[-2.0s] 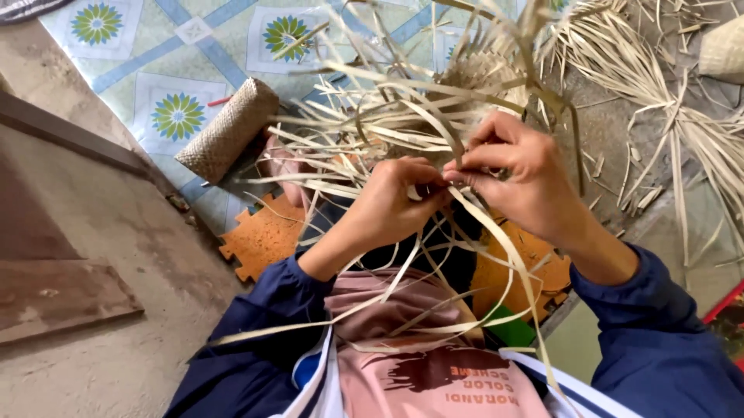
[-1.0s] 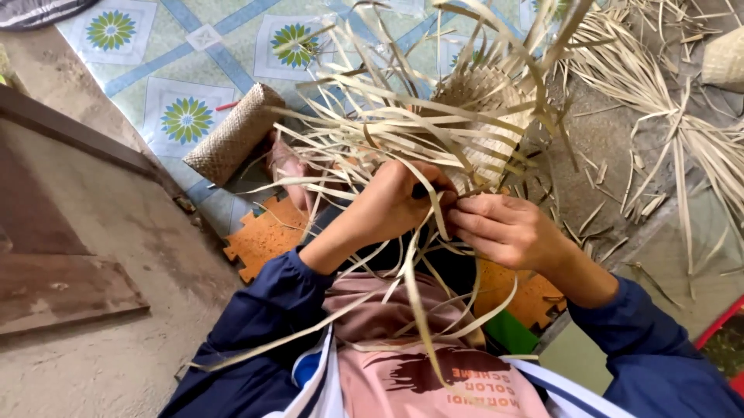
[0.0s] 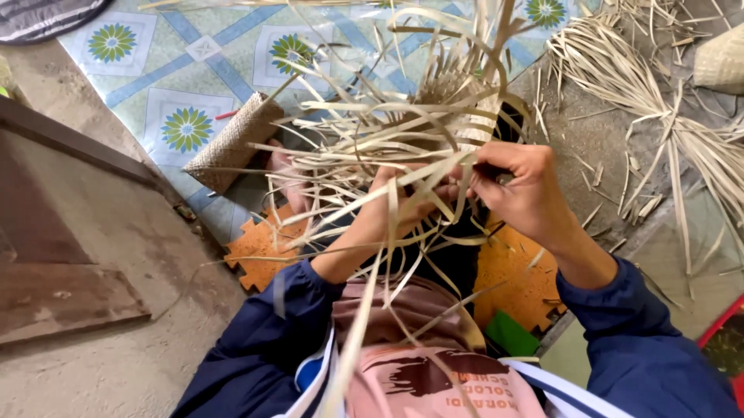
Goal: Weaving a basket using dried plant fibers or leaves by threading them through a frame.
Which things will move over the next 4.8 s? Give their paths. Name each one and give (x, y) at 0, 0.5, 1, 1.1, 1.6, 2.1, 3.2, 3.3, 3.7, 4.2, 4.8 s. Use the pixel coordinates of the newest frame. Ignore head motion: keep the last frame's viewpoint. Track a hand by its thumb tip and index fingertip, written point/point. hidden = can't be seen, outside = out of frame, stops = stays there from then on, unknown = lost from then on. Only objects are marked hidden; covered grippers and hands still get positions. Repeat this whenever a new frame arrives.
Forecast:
partly woven basket with loose strips: (444, 125) (458, 129) (460, 130) (460, 134) (458, 139) (452, 140) (492, 146) (479, 156) (464, 186) (458, 190) (463, 194)
left hand: (439, 202)/(425, 181) (457, 199)/(458, 201) (453, 192)/(453, 200) (451, 193)/(452, 197) (447, 207)/(451, 204) (452, 206)/(461, 203) (329, 152)/(333, 160) (488, 197)/(498, 198) (443, 226)/(456, 205) (432, 213)/(441, 202) (461, 233)/(465, 220)
right hand: (456, 168)/(460, 180) (460, 180)/(455, 178) (463, 215)/(460, 216) (470, 225)/(459, 223) (477, 208)/(461, 205) (462, 191)/(468, 167) (530, 191)/(519, 174) (530, 209)/(514, 190) (458, 168)/(455, 166) (505, 220)/(508, 211) (485, 210)/(471, 200)

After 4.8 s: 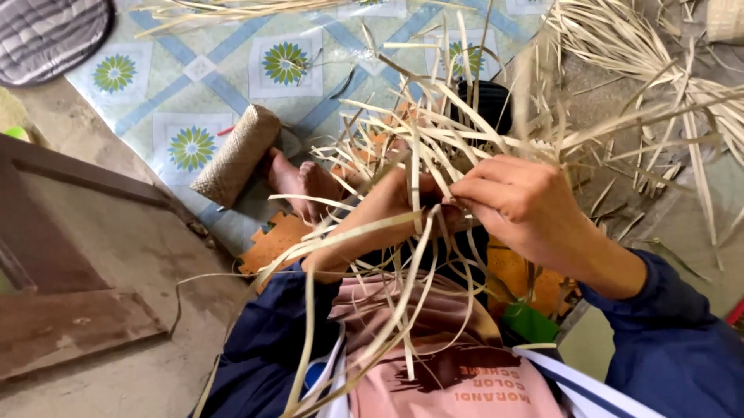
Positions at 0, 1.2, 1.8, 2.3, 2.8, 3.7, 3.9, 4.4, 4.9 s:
partly woven basket with loose strips: (448, 186) (439, 178) (411, 119) (425, 139) (430, 129) (475, 139) (460, 138) (440, 151) (460, 151)
left hand: (451, 224)/(455, 212) (446, 178)/(447, 172) (439, 122)/(435, 113) (448, 132)/(442, 131) (455, 122)/(436, 114) (489, 140)/(488, 127) (483, 139)/(480, 122) (477, 127)/(471, 107) (466, 166)/(482, 153)
right hand: (472, 199)/(456, 191) (459, 156)/(450, 151) (439, 97)/(418, 37) (461, 167)/(446, 157) (406, 155)/(437, 115) (465, 161)/(483, 139) (487, 177)/(488, 165) (740, 207)/outside (510, 190)/(513, 119)

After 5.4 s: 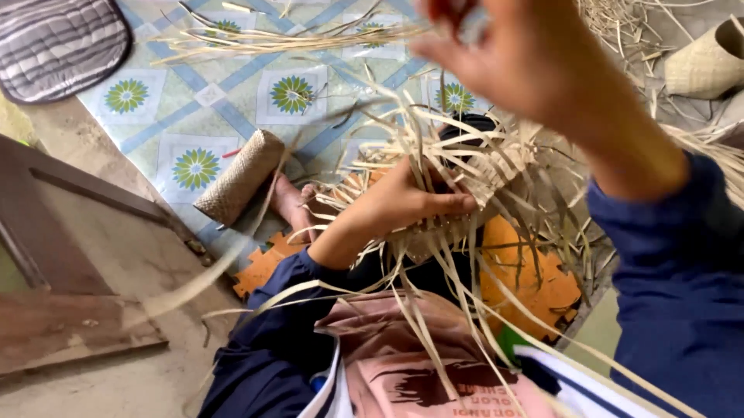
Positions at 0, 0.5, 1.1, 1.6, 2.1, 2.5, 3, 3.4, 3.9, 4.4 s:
partly woven basket with loose strips: (459, 197) (454, 201) (446, 204) (448, 201) (466, 204) (489, 194) (483, 193) (478, 195) (475, 199) (484, 196)
left hand: (469, 208)/(466, 201) (466, 216)/(469, 193) (462, 215)/(459, 172) (452, 208)/(458, 160) (472, 220)/(471, 177) (502, 212)/(512, 177) (433, 224)/(410, 161) (475, 220)/(469, 195) (464, 163)/(448, 144) (482, 214)/(477, 203)
right hand: (422, 59)/(439, 50) (486, 214)/(494, 196) (464, 156)/(465, 130) (485, 201)/(473, 116) (430, 254)/(530, 198) (452, 234)/(550, 187) (446, 212)/(511, 167) (453, 207)/(511, 173) (453, 213)/(512, 174) (459, 207)/(518, 172)

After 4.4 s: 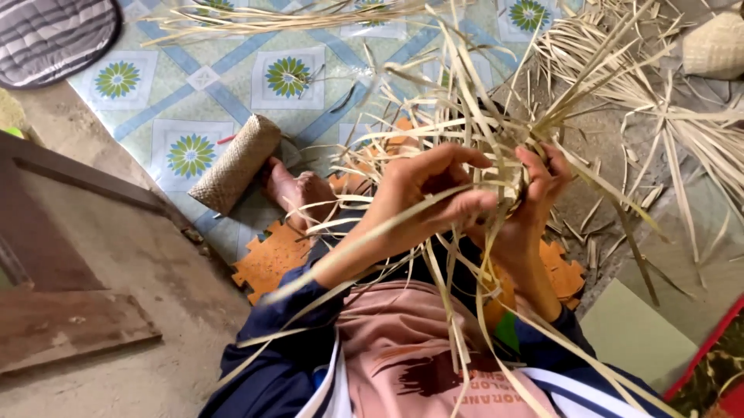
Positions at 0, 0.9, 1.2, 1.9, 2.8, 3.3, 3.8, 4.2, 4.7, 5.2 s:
partly woven basket with loose strips: (482, 176) (480, 167) (480, 162) (484, 162) (472, 156) (475, 155) (484, 164) (487, 162) (474, 161) (468, 158)
left hand: (479, 195)/(474, 184) (443, 185)/(434, 185) (432, 189)/(427, 191) (451, 199)/(445, 207) (446, 206)/(451, 204) (444, 197)/(434, 203) (447, 191)/(435, 198) (451, 190)/(438, 192) (451, 183)/(444, 173) (456, 190)/(456, 185)
right hand: (455, 188)/(520, 150) (452, 191)/(534, 140) (443, 196)/(536, 137) (497, 220)/(538, 110) (457, 180)/(459, 169) (465, 208)/(451, 201) (454, 219)/(458, 226) (453, 216)/(453, 225) (455, 211)/(458, 190) (463, 188)/(466, 187)

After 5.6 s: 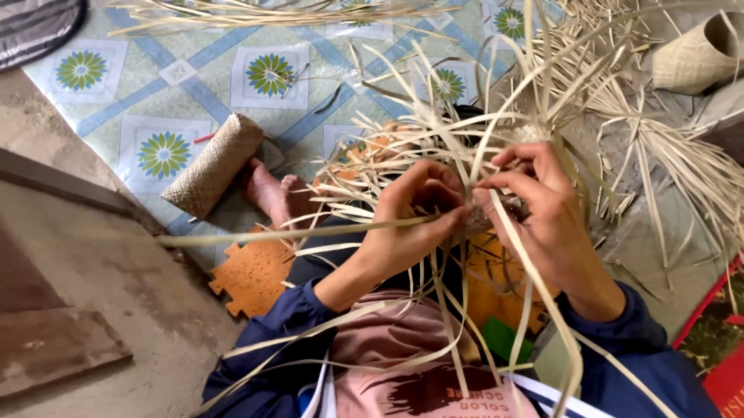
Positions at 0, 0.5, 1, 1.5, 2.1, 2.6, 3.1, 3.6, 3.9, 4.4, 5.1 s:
partly woven basket with loose strips: (479, 180) (473, 182) (477, 182) (467, 201) (418, 154) (369, 132) (450, 171) (478, 190) (474, 188) (473, 192) (475, 201)
left hand: (466, 210)/(458, 190) (466, 218)/(465, 210) (462, 207)/(459, 221) (464, 209)/(456, 221) (360, 156)/(360, 158) (315, 121)/(319, 120) (436, 161)/(442, 163) (470, 211)/(475, 219) (462, 203)/(466, 214) (463, 217)/(460, 225) (467, 232)/(472, 227)
right hand: (474, 189)/(479, 193) (478, 205)/(478, 201) (472, 209)/(470, 208) (458, 183)/(456, 186) (566, 157)/(569, 144) (501, 175)/(501, 170) (496, 181)/(504, 171) (486, 194)/(495, 192) (476, 218)/(477, 220) (484, 216)/(482, 219) (494, 223)/(484, 203)

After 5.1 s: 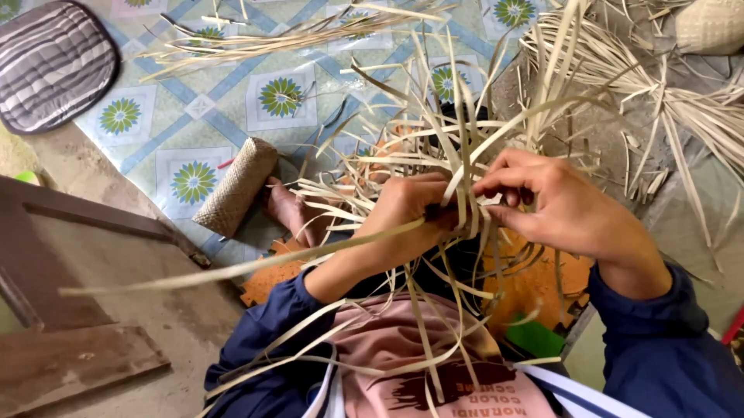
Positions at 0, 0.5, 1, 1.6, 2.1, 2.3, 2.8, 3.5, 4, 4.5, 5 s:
partly woven basket with loose strips: (463, 188) (451, 195) (459, 196) (458, 192) (454, 190) (457, 191) (448, 181) (451, 179) (451, 185) (453, 184) (446, 184)
left hand: (458, 219)/(462, 213) (455, 234)/(459, 218) (459, 233)/(460, 217) (457, 212)/(468, 199) (453, 211)/(459, 205) (452, 214)/(458, 206) (437, 211)/(456, 189) (441, 202)/(446, 194) (436, 212)/(446, 214) (439, 216)/(445, 222) (454, 224)/(450, 220)
right hand: (486, 207)/(473, 189) (474, 191)/(466, 193) (469, 168)/(459, 166) (474, 199)/(466, 169) (484, 78)/(508, 74) (467, 210)/(472, 188) (469, 181)/(468, 169) (487, 202)/(459, 199) (457, 222)/(454, 215) (457, 225)/(453, 220) (469, 196)/(455, 186)

